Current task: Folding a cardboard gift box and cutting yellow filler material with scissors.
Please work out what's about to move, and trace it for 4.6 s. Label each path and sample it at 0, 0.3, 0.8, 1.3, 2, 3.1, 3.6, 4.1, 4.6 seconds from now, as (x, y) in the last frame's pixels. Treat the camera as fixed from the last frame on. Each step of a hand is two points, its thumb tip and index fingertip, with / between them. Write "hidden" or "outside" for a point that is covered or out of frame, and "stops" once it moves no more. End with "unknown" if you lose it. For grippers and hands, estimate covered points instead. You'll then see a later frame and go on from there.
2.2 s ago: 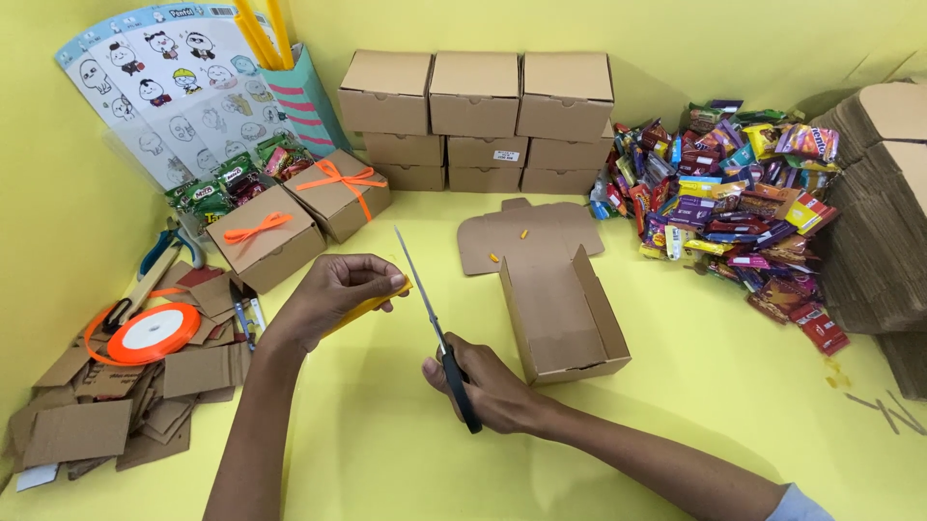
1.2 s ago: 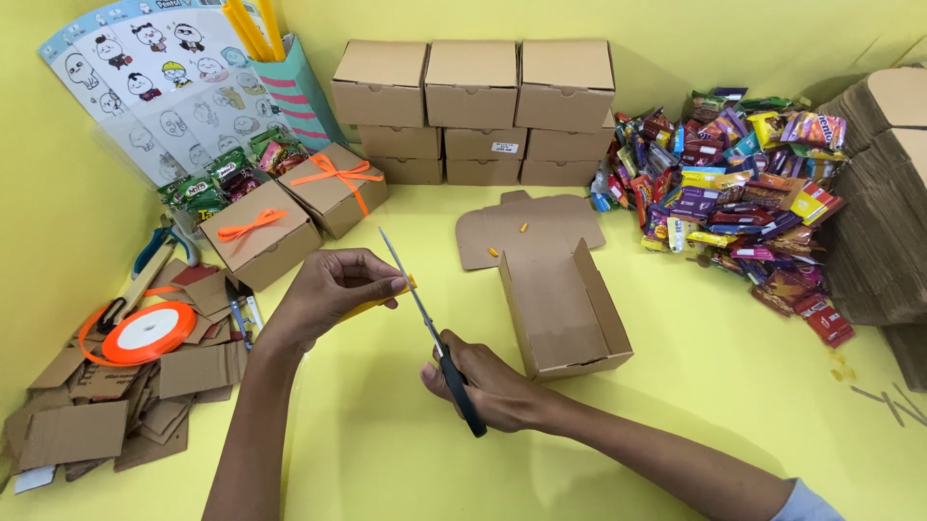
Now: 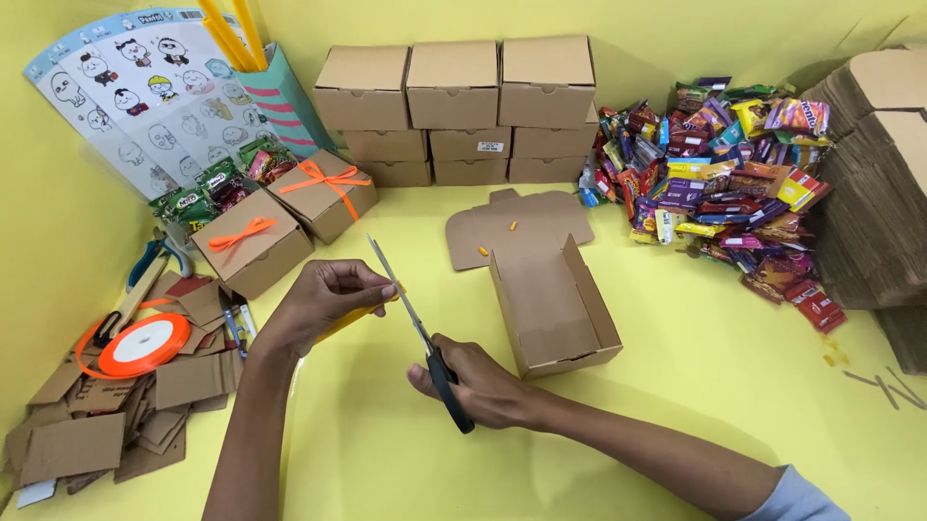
left hand: (391, 294)/(385, 297) (392, 294)/(386, 297) (393, 294)/(387, 299) (401, 296)/(396, 300) (385, 275)/(381, 267) (389, 283)/(382, 287) (393, 292)/(383, 296) (392, 296)/(380, 299) (393, 287)/(385, 295)

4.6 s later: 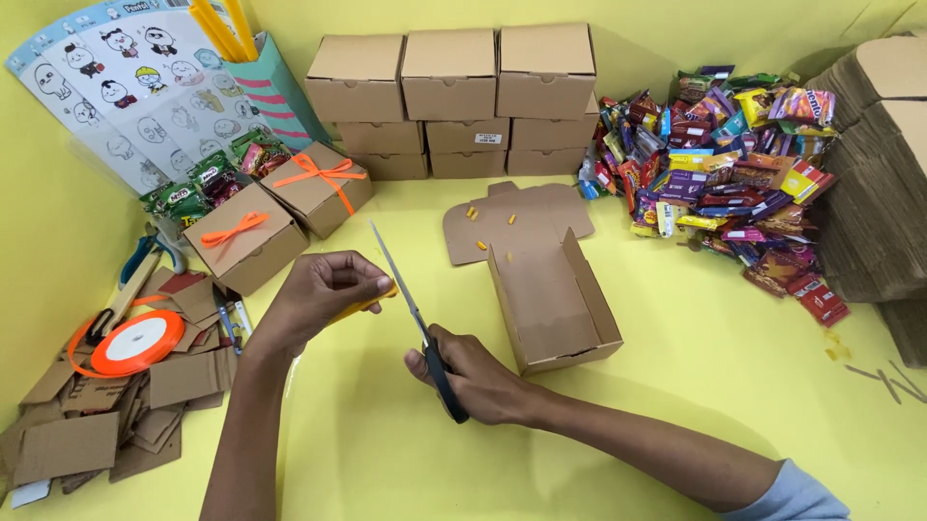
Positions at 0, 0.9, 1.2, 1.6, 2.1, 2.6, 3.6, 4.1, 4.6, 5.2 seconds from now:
black-handled scissors: (427, 342) (427, 346) (426, 348) (423, 352) (424, 357) (426, 353) (425, 357) (428, 346) (379, 303) (322, 293)
long yellow paper roll: (356, 307) (347, 299) (345, 305) (345, 308) (340, 311) (345, 315) (346, 319) (346, 319) (308, 284) (262, 281)
left hand: (390, 283)/(382, 291) (386, 284)/(380, 269) (384, 291)/(378, 276) (383, 290)/(375, 287) (380, 295)/(368, 295) (386, 298)/(375, 296) (391, 308)/(386, 301) (388, 303)/(387, 292) (329, 254)/(320, 248) (309, 285)/(308, 265)
right hand: (402, 353)/(440, 366) (403, 358)/(430, 370) (402, 361)/(431, 372) (398, 371)/(435, 373) (396, 377)/(433, 379) (398, 370)/(443, 376) (398, 379)/(431, 375) (403, 354)/(429, 367) (385, 335)/(399, 319) (309, 322)/(312, 304)

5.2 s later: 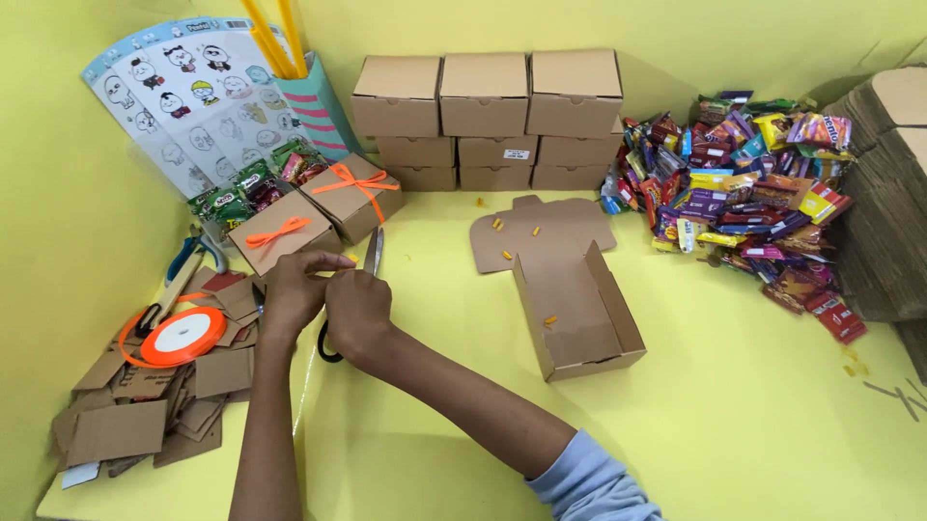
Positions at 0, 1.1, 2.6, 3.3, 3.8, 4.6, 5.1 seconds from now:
long yellow paper roll: (311, 275) (333, 271) stops
small yellow paper strip: (549, 320) hidden (555, 278) (545, 282) stops
left hand: (352, 281)/(352, 263) (478, 293)/(487, 282) (555, 288)/(554, 273) (553, 291)/(551, 281) stops
right hand: (349, 316)/(352, 300) (561, 302)/(556, 299) (563, 285)/(561, 274) (560, 293)/(558, 277) stops

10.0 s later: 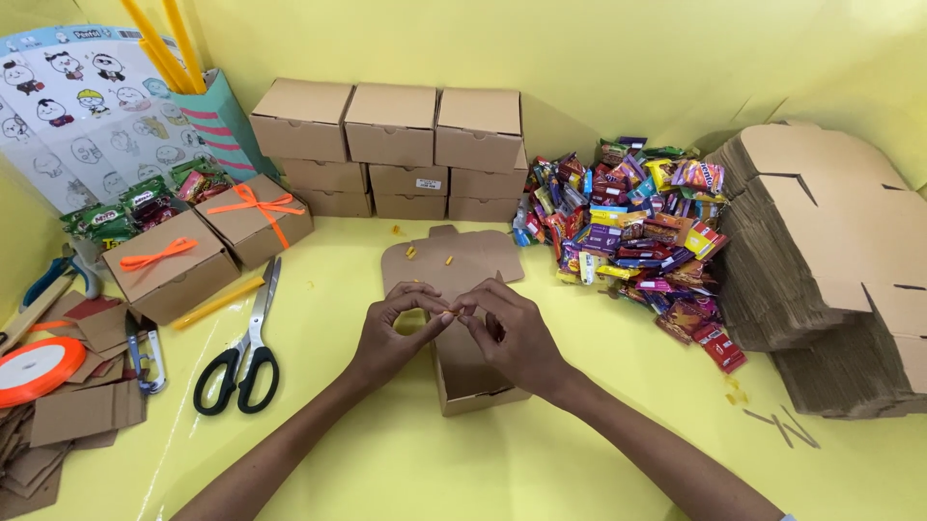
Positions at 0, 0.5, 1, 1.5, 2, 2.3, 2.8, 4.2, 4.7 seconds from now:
small yellow paper strip: (455, 314) (456, 320) (461, 324) (480, 325) (451, 327) (451, 328) (457, 330) (454, 321) (457, 333)
left hand: (451, 319)/(447, 316) (455, 326)/(453, 313) (452, 326)/(445, 317) (467, 340)/(468, 333) (451, 328)/(443, 323) (452, 331)/(448, 307) (460, 333)/(453, 289) (440, 310)/(442, 324) (449, 326)/(454, 331)
right hand: (465, 318)/(455, 313) (472, 330)/(465, 321) (473, 332)/(472, 330) (497, 316)/(488, 318) (455, 330)/(451, 330) (452, 338)/(448, 323) (457, 335)/(445, 327) (477, 320)/(456, 313) (464, 337)/(452, 329)

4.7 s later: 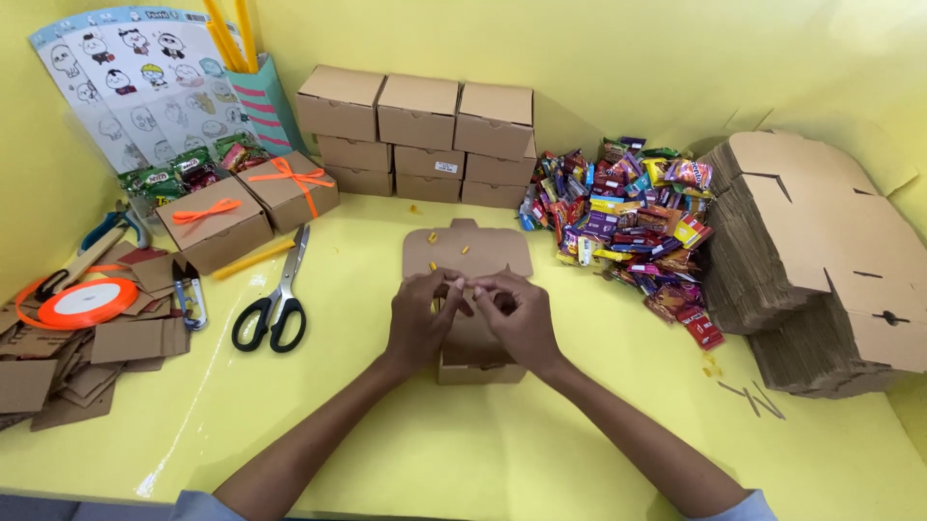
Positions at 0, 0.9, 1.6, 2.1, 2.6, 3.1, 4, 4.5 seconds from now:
left hand: (463, 281)/(467, 287) (468, 293)/(461, 304) (468, 275)/(463, 296) (471, 279)/(467, 293) (467, 284)/(460, 292) (456, 290)/(475, 296) (466, 289)/(456, 287) (490, 299)/(485, 295)
right hand: (476, 291)/(466, 283) (472, 293)/(477, 293) (477, 297)/(481, 291) (478, 293)/(484, 287) (486, 292)/(484, 281) (487, 299)/(484, 295) (488, 299)/(492, 297) (495, 298)/(491, 292)

